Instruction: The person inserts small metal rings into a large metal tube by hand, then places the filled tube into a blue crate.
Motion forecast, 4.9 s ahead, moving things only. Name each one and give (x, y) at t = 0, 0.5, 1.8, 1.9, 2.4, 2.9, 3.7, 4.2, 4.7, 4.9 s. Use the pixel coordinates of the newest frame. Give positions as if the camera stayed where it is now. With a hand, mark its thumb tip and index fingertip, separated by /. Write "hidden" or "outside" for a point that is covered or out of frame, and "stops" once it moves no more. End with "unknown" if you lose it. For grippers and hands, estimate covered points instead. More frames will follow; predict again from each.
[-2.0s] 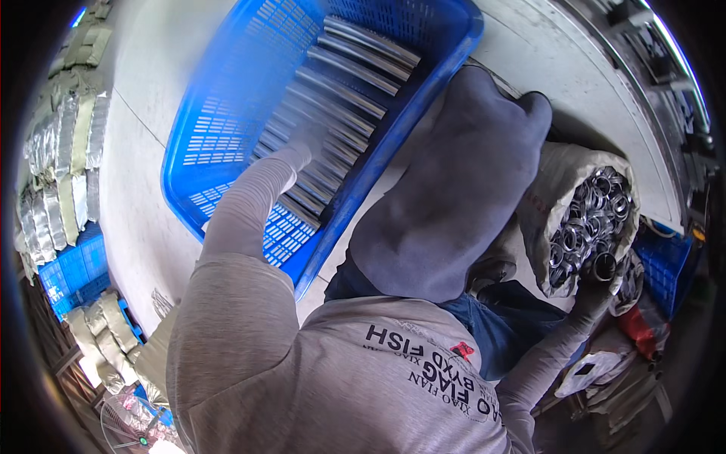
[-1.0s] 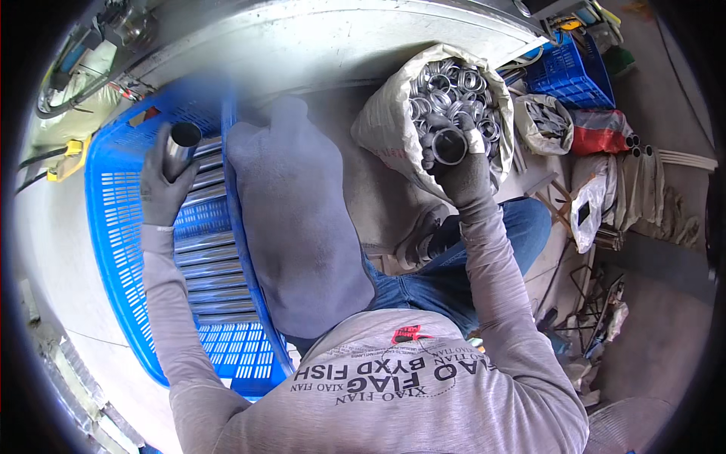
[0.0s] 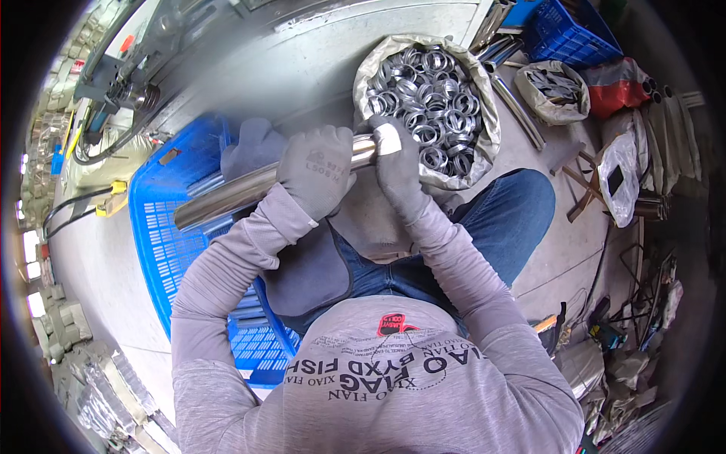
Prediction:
shiny steel tube: (284, 177) (266, 119) (313, 164) (315, 163) (310, 167) (287, 148) outside outside outside outside
small metal ring: (377, 148) (402, 127) (205, 219) (205, 220) (206, 219) (195, 233) hidden hidden hidden hidden
small metal ring: hidden hidden (421, 125) (425, 124) (419, 130) (371, 85) outside outside hidden hidden
small metal ring: hidden hidden hidden hidden hidden hidden (450, 107) (444, 94) (488, 96) (481, 106)
left hand: (346, 172)/(339, 148) (277, 141)/(270, 113) (328, 174)/(323, 145) (327, 175)/(321, 145) (330, 179)/(321, 148) (290, 166)/(281, 122) outside outside (231, 236)/(224, 226) (263, 277)/(260, 266)
right hand: (379, 125)/(365, 125) (405, 100)/(385, 104) (412, 108)/(399, 98) (421, 106)/(401, 99) (427, 109)/(406, 106) (434, 118)/(444, 103) (453, 97)/(445, 91) (431, 113)/(438, 71) (476, 112)/(483, 82) (466, 121)/(473, 86)

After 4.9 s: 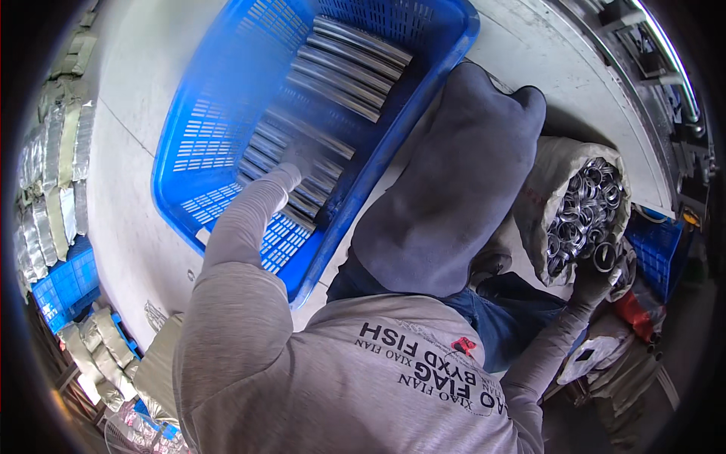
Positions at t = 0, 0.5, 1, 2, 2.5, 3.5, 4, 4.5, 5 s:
shiny steel tube: (309, 136) (312, 117) (521, 173) (513, 171) (599, 152) (540, 177) (541, 177) (531, 179) (523, 174)
small metal ring: (605, 257) (590, 236) (581, 229) (568, 234) (598, 248) (445, 137) (457, 145) (471, 143) (462, 134)
small metal ring: hidden hidden hidden hidden hidden (563, 202) (598, 232) (601, 252) (598, 254)
left hand: (308, 155)/(314, 142) (342, 117)/(338, 113) (542, 208)/(574, 185) (536, 224)/(560, 209) (598, 172)/(593, 160) (546, 202)/(566, 177) (548, 207)/(571, 181) (547, 217)/(573, 195) (545, 214)/(565, 195)
right hand: (588, 250)/(615, 243) (572, 230)/(592, 214) (612, 223)/(590, 201) (589, 229)/(576, 212) (616, 241)/(611, 226) (554, 201)/(572, 200) (601, 238)/(606, 216) (610, 243)/(608, 225) (613, 250)/(606, 226)

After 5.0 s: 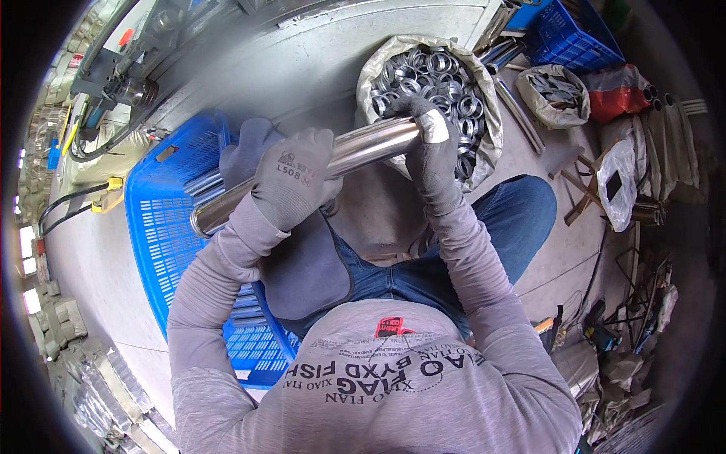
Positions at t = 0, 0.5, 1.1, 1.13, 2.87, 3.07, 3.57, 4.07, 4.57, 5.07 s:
shiny steel tube: (311, 166) (305, 164) (285, 145) (286, 143) outside outside hidden hidden hidden hidden
shiny steel tube: hidden hidden hidden hidden (245, 270) (250, 277) (264, 245) (189, 203) (284, 182) (288, 183)
small metal ring: (419, 131) (411, 135) (385, 100) (387, 98) hidden hidden hidden hidden hidden hidden
small metal ring: hidden hidden hidden hidden (466, 106) (466, 117) (425, 121) (406, 132) (395, 139) (392, 148)
left hand: (334, 173)/(325, 146) (331, 172)/(324, 144) (291, 181)/(296, 129) (295, 180)/(300, 129) (237, 249)/(231, 240) (260, 254)/(257, 247) (276, 234)/(273, 232) (197, 178)/(189, 174) (343, 171)/(333, 149) (345, 176)/(339, 152)
right hand: (420, 111)/(397, 106) (419, 113)/(393, 109) (437, 129)/(448, 126) (436, 132)/(447, 127) (457, 122)/(455, 82) (461, 129)/(453, 106) (422, 139)/(412, 101) (390, 148)/(388, 116) (374, 137)/(373, 119) (394, 126)/(376, 126)

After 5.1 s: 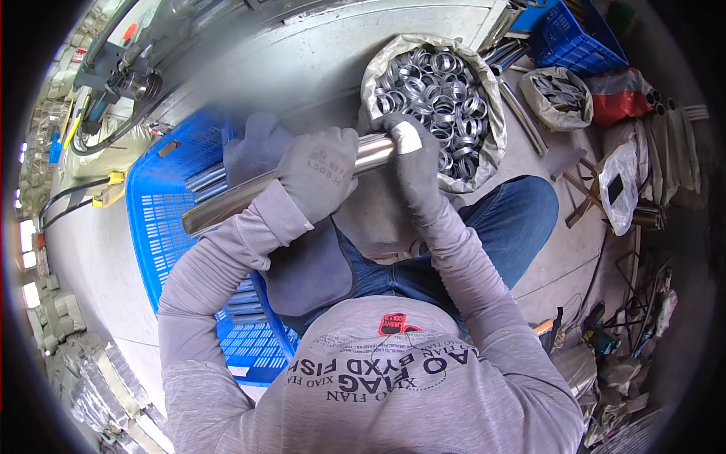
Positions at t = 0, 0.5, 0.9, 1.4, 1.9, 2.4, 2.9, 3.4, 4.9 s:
shiny steel tube: (290, 179) (297, 111) (304, 109) (300, 146) (306, 156) (322, 158) (322, 156) (318, 163) outside
small metal ring: (394, 146) (431, 126) (339, 161) (202, 233) (202, 227) (208, 221) (209, 219) (204, 213) hidden
small metal ring: hidden hidden hidden (434, 95) (419, 123) (429, 118) (429, 121) (426, 131) hidden
left hand: (347, 174)/(341, 149) (287, 140)/(291, 128) (309, 132)/(299, 86) (310, 158)/(304, 120) (318, 164)/(312, 123) (335, 170)/(331, 134) (334, 175)/(330, 137) (336, 170)/(330, 145) outside
right hand: (396, 124)/(378, 124) (433, 100)/(415, 103) (437, 116)/(440, 101) (430, 113)/(435, 106) (418, 137)/(415, 100) (422, 103)/(408, 95) (437, 102)/(411, 96) (428, 111)/(416, 100) (452, 101)/(450, 100)

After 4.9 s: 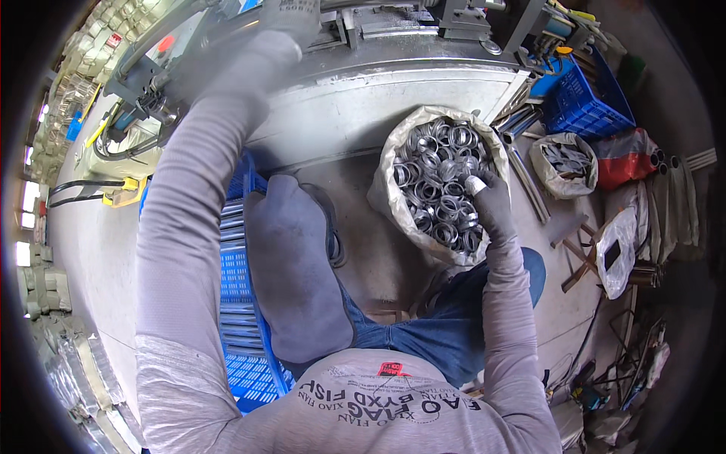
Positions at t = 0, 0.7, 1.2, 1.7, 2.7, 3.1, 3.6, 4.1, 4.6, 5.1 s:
shiny steel tube: hidden hidden (243, 253) (241, 281) (310, 245) (303, 246) (289, 179) (336, 227) (336, 226) (346, 230)
small metal ring: (472, 185) (462, 176) (479, 189) (405, 187) (413, 228) (398, 232) (414, 209) (229, 271) (227, 269) (231, 264)
small metal ring: hidden hidden hidden hidden hidden hidden hidden (443, 189) (448, 193) (444, 210)
left hand: (325, 25)/outside (261, 139)/(258, 117) (256, 267)/(254, 259) (262, 268)/(261, 263) (363, 246)/(358, 221) (358, 249)/(356, 226) (282, 198)/(273, 172) (342, 239)/(345, 204) (342, 240)/(341, 207) (349, 240)/(350, 211)
right hand: (466, 179)/(463, 176) (461, 172)/(457, 153) (465, 201)/(478, 167) (398, 182)/(400, 171) (411, 213)/(396, 207) (401, 209)/(385, 210) (421, 179)/(398, 180) (441, 196)/(444, 189) (458, 199)/(454, 169) (451, 191)/(439, 180)

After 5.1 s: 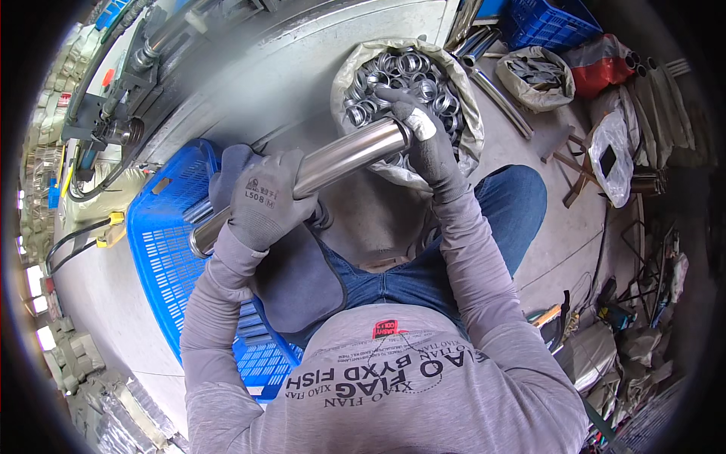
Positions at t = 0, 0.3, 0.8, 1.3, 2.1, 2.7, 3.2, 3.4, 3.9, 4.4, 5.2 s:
shiny steel tube: (301, 178) (299, 177) (296, 179) (263, 189) outside outside outside outside hidden hidden hidden
shiny steel tube: hidden hidden hidden hidden hidden hidden (227, 226) (234, 230) (242, 274) (210, 200) (273, 195)
small metal ring: (198, 244) (199, 242) (198, 243) (185, 269) hidden hidden hidden hidden hidden hidden hidden
small metal ring: (402, 134) (401, 133) (395, 136) (336, 120) outside outside hidden hidden hidden hidden hidden
small metal ring: hidden hidden hidden hidden (418, 106) (425, 106) (441, 108) (425, 112) (367, 115) (361, 135) (367, 149)
left hand: (308, 189)/(301, 158) (310, 192)/(302, 158) (310, 188)/(301, 161) (262, 213)/(250, 169) outside (245, 2)/outside (232, 238)/(228, 231) (244, 234)/(243, 226) (261, 255)/(255, 250) (224, 200)/(207, 175) (320, 187)/(310, 164)
right hand: (397, 108)/(385, 103) (379, 124)/(375, 111) (386, 118)/(376, 114) (441, 103)/(455, 97) (418, 103)/(409, 95) (425, 100)/(420, 100) (435, 125)/(430, 99) (420, 128)/(412, 114) (355, 125)/(363, 101) (353, 132)/(340, 115) (366, 129)/(349, 131)

